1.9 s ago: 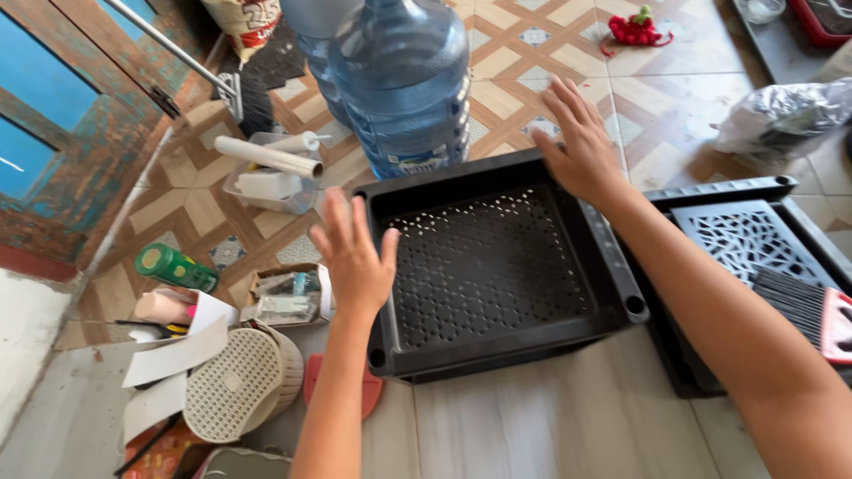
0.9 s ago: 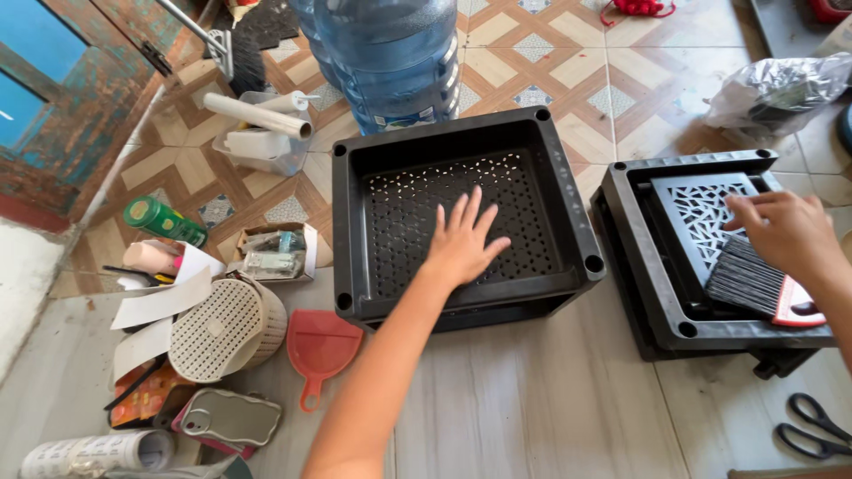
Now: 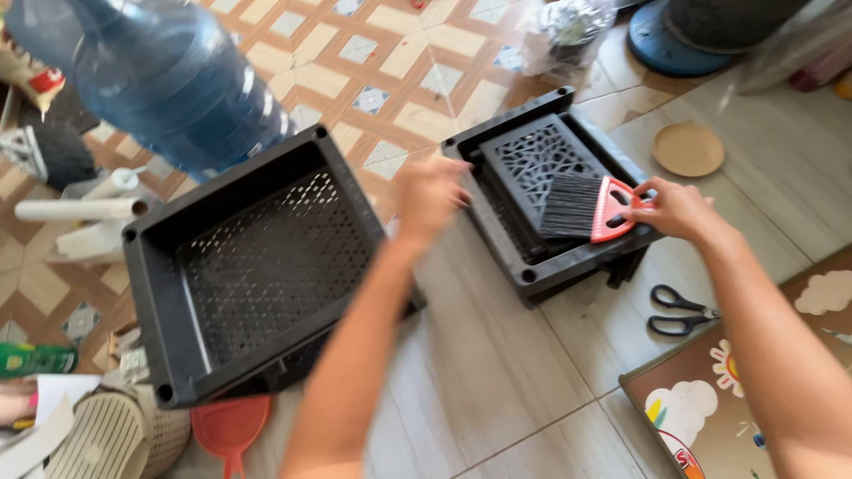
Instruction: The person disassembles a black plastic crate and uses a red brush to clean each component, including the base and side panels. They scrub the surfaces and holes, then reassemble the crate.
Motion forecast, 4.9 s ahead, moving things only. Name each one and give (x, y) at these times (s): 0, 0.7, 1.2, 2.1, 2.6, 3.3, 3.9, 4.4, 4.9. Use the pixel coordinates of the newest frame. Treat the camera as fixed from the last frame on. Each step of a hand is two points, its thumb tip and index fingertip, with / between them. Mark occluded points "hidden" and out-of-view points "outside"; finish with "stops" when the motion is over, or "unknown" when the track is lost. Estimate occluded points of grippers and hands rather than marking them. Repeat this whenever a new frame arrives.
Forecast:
red hand brush with black bristles: (596, 209) (665, 115) (615, 124) (700, 72) (704, 98) outside outside outside outside
black lattice side panel: (539, 166) (533, 178) (534, 168) (520, 62) (504, 46) (487, 72) (495, 77) (480, 73) (513, 46)
left hand: (452, 176)/(456, 177) (559, 220)/(506, 207) (544, 202)/(516, 199) (531, 122)/(495, 92) (477, 105)/(453, 80) (438, 116)/(430, 92) (439, 127)/(434, 104) (425, 111)/(421, 89) (469, 115)/(461, 88)
right hand: (627, 219)/(639, 201) (630, 161)/(636, 168) (606, 170)/(614, 171) (645, 132)/(666, 126) (752, 85)/(744, 92) outside outside outside outside

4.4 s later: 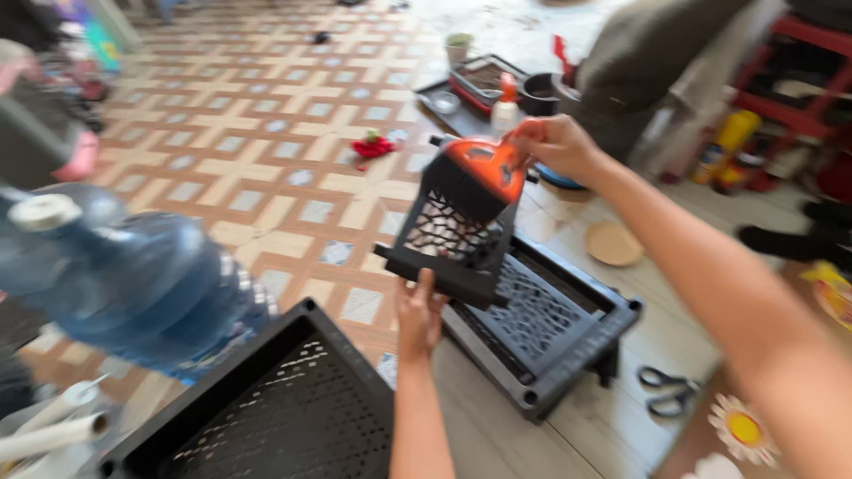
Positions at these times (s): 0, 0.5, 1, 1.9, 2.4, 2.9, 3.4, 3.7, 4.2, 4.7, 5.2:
red hand brush with black bristles: (479, 173) (558, 153) (548, 281) (557, 182) (485, 201) (560, 98) (508, 161) (546, 163) (491, 317) (584, 134) (494, 195)
black lattice side panel: (455, 226) (486, 201) (496, 198) (460, 248) (468, 265) (516, 281) (474, 250) (455, 238) (451, 225) (465, 257) (473, 258)
left hand: (428, 274)/(418, 254) (467, 272)/(454, 249) (488, 291)/(502, 280) (454, 287)/(450, 276) (446, 304)/(431, 268) (455, 316)/(448, 276) (441, 305)/(421, 263) (436, 306)/(411, 269) (429, 303)/(408, 268) (431, 308)/(427, 274) (445, 305)/(441, 275)
right hand: (532, 121)/(524, 124) (578, 137)/(583, 132) (521, 196)/(524, 215) (578, 179)/(570, 167) (540, 172)/(536, 171) (561, 145)/(551, 144) (566, 179)/(566, 182) (582, 186)/(570, 191) (558, 257)/(540, 263) (552, 166)/(547, 168) (533, 166)/(521, 158)

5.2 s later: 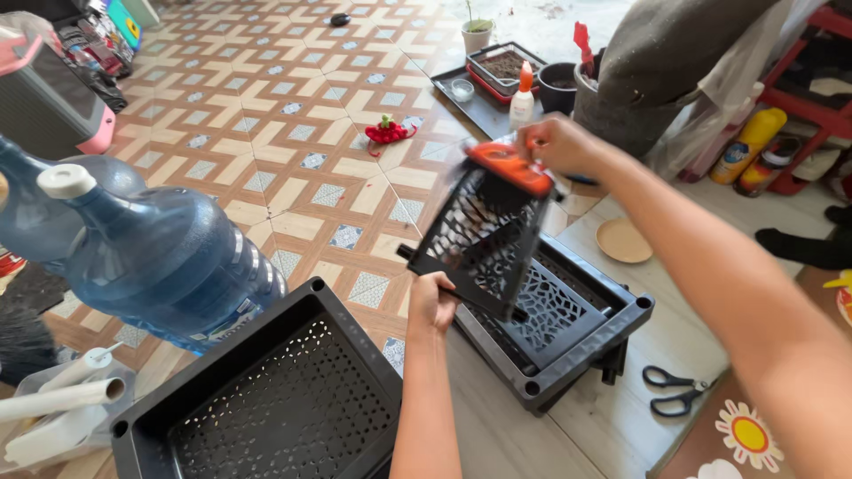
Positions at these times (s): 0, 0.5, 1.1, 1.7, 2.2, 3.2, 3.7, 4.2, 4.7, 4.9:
red hand brush with black bristles: (506, 173) (500, 129) (510, 190) (513, 130) (459, 207) (481, 249) (529, 154) (525, 202) (598, 131) (488, 180)
black lattice side panel: (482, 236) (485, 233) (464, 233) (491, 243) (454, 248) (448, 208) (432, 206) (439, 216) (471, 237) (478, 230)
left hand: (451, 281)/(449, 252) (454, 284)/(446, 254) (434, 281)/(431, 260) (448, 285)/(450, 256) (436, 272)/(420, 251) (414, 276)/(417, 267) (419, 264)/(404, 243) (474, 271)/(483, 256) (462, 275)/(468, 267) (456, 273)/(462, 264)
right hand: (547, 144)/(535, 135) (535, 146)/(524, 143) (535, 178)/(531, 174) (534, 140)/(527, 143) (516, 168)/(506, 167) (552, 208)/(544, 210) (548, 144)/(547, 138) (535, 186)/(544, 181) (546, 146)/(543, 145) (533, 144)/(535, 144)

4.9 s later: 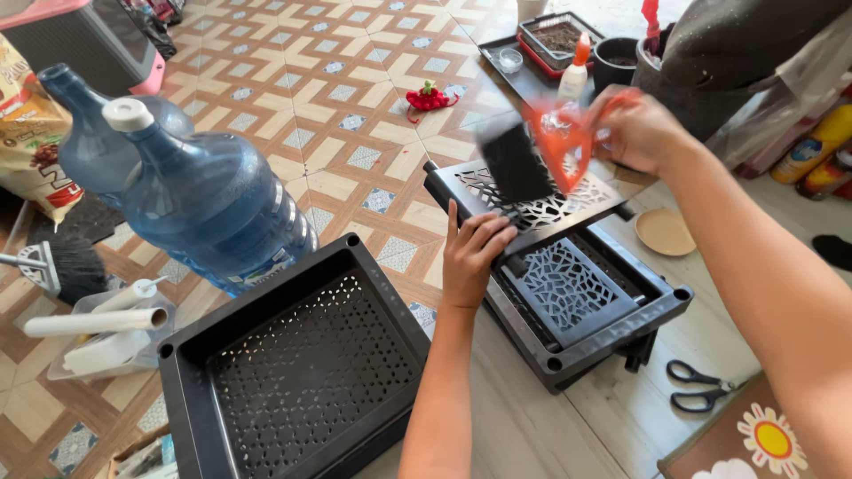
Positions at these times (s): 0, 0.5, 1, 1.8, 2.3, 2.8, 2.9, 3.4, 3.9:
red hand brush with black bristles: (549, 149) (617, 146) (672, 124) (694, 130) (596, 283) (573, 315) stops
black lattice side panel: (530, 200) (491, 210) (457, 202) (488, 205) (466, 187) (509, 232) (487, 237) (422, 207) (408, 241)
left hand: (501, 240)/(509, 232) (446, 238)/(461, 217) (412, 243)/(406, 240) (440, 255)/(439, 249) (398, 225)/(374, 212) (401, 221)/(379, 190) (369, 211)/(339, 183) (341, 247)/(335, 243) (373, 251)/(356, 235)
right hand: (600, 118)/(602, 118) (628, 148)/(618, 144) (688, 131)/(690, 133) (719, 142)/(724, 141) (640, 275)/(638, 270) (600, 229)/(589, 204) (574, 229)/(567, 216) (480, 251)/(495, 218) (448, 296)/(475, 264)

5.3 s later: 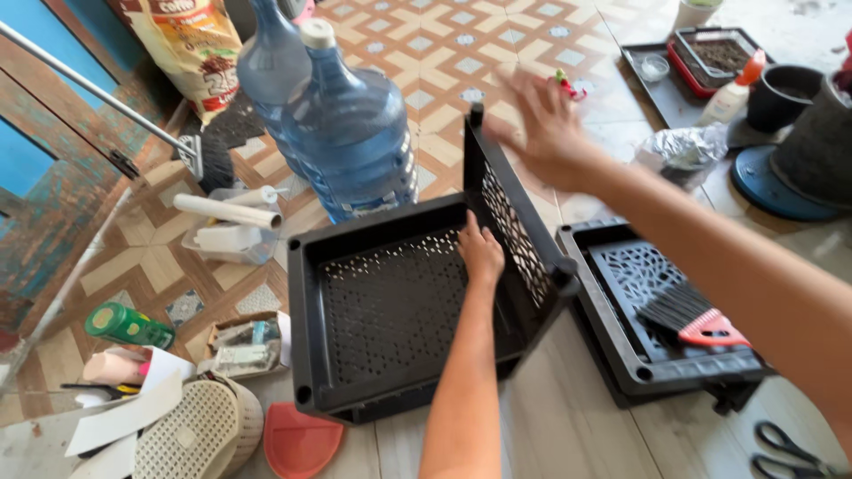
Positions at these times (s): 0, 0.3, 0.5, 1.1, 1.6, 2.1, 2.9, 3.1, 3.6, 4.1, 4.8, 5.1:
red hand brush with black bristles: (699, 323) (699, 323) (699, 323) (699, 323) (699, 323) (815, 334) outside outside outside outside outside outside
black lattice side panel: (646, 282) (646, 282) (646, 282) (646, 282) (646, 282) (656, 289) (671, 293) (714, 278) (724, 211) (661, 219) (676, 230) (647, 201)
left hand: (490, 229)/(472, 213) (489, 225)/(474, 211) (493, 224)/(475, 209) (488, 227)/(472, 211) (579, 144)/(582, 134) (677, 302)/(643, 299) (647, 328)/(643, 321) (667, 308)/(668, 297) (711, 256)/(685, 235) (644, 237)/(623, 218) (618, 226)/(599, 210) (602, 225)/(584, 209)
right hand: (487, 133)/(504, 72) outside (463, 77)/(457, 65) (455, 78)/(469, 35) (711, 280)/(720, 280) (747, 360)/(767, 327) (749, 328)/(753, 330) (800, 317)/(822, 315) (778, 272)/(791, 282) outside (808, 140)/(797, 139) (835, 121)/(814, 130)

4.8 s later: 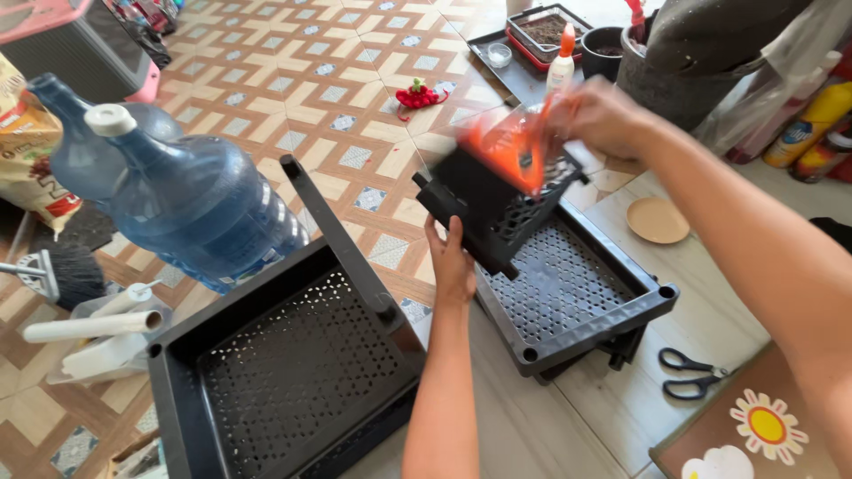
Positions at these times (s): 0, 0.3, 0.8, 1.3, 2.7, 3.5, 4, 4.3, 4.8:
red hand brush with black bristles: (501, 156) (509, 102) (656, 132) (510, 198) (540, 176) (586, 163) (586, 155) (586, 113) (540, 185)
black lattice side panel: (509, 206) (480, 188) (483, 186) (494, 163) (484, 199) (515, 200) (529, 208) (554, 216) (498, 206)
left hand: (450, 222)/(436, 209) (438, 224)/(424, 213) (434, 230)/(420, 219) (445, 229)/(431, 213) (451, 238)/(436, 229) (460, 226)/(460, 219) (504, 237)/(495, 215) (485, 239)/(483, 228) (482, 251)/(460, 220)
right hand: (560, 105)/(555, 106) (568, 85)/(560, 95) (725, 101)/(711, 101) (568, 194)/(561, 189) (580, 169)/(574, 173) (566, 230)/(542, 204) (569, 201)/(559, 185) (622, 144)/(618, 110) (592, 183)/(589, 188)

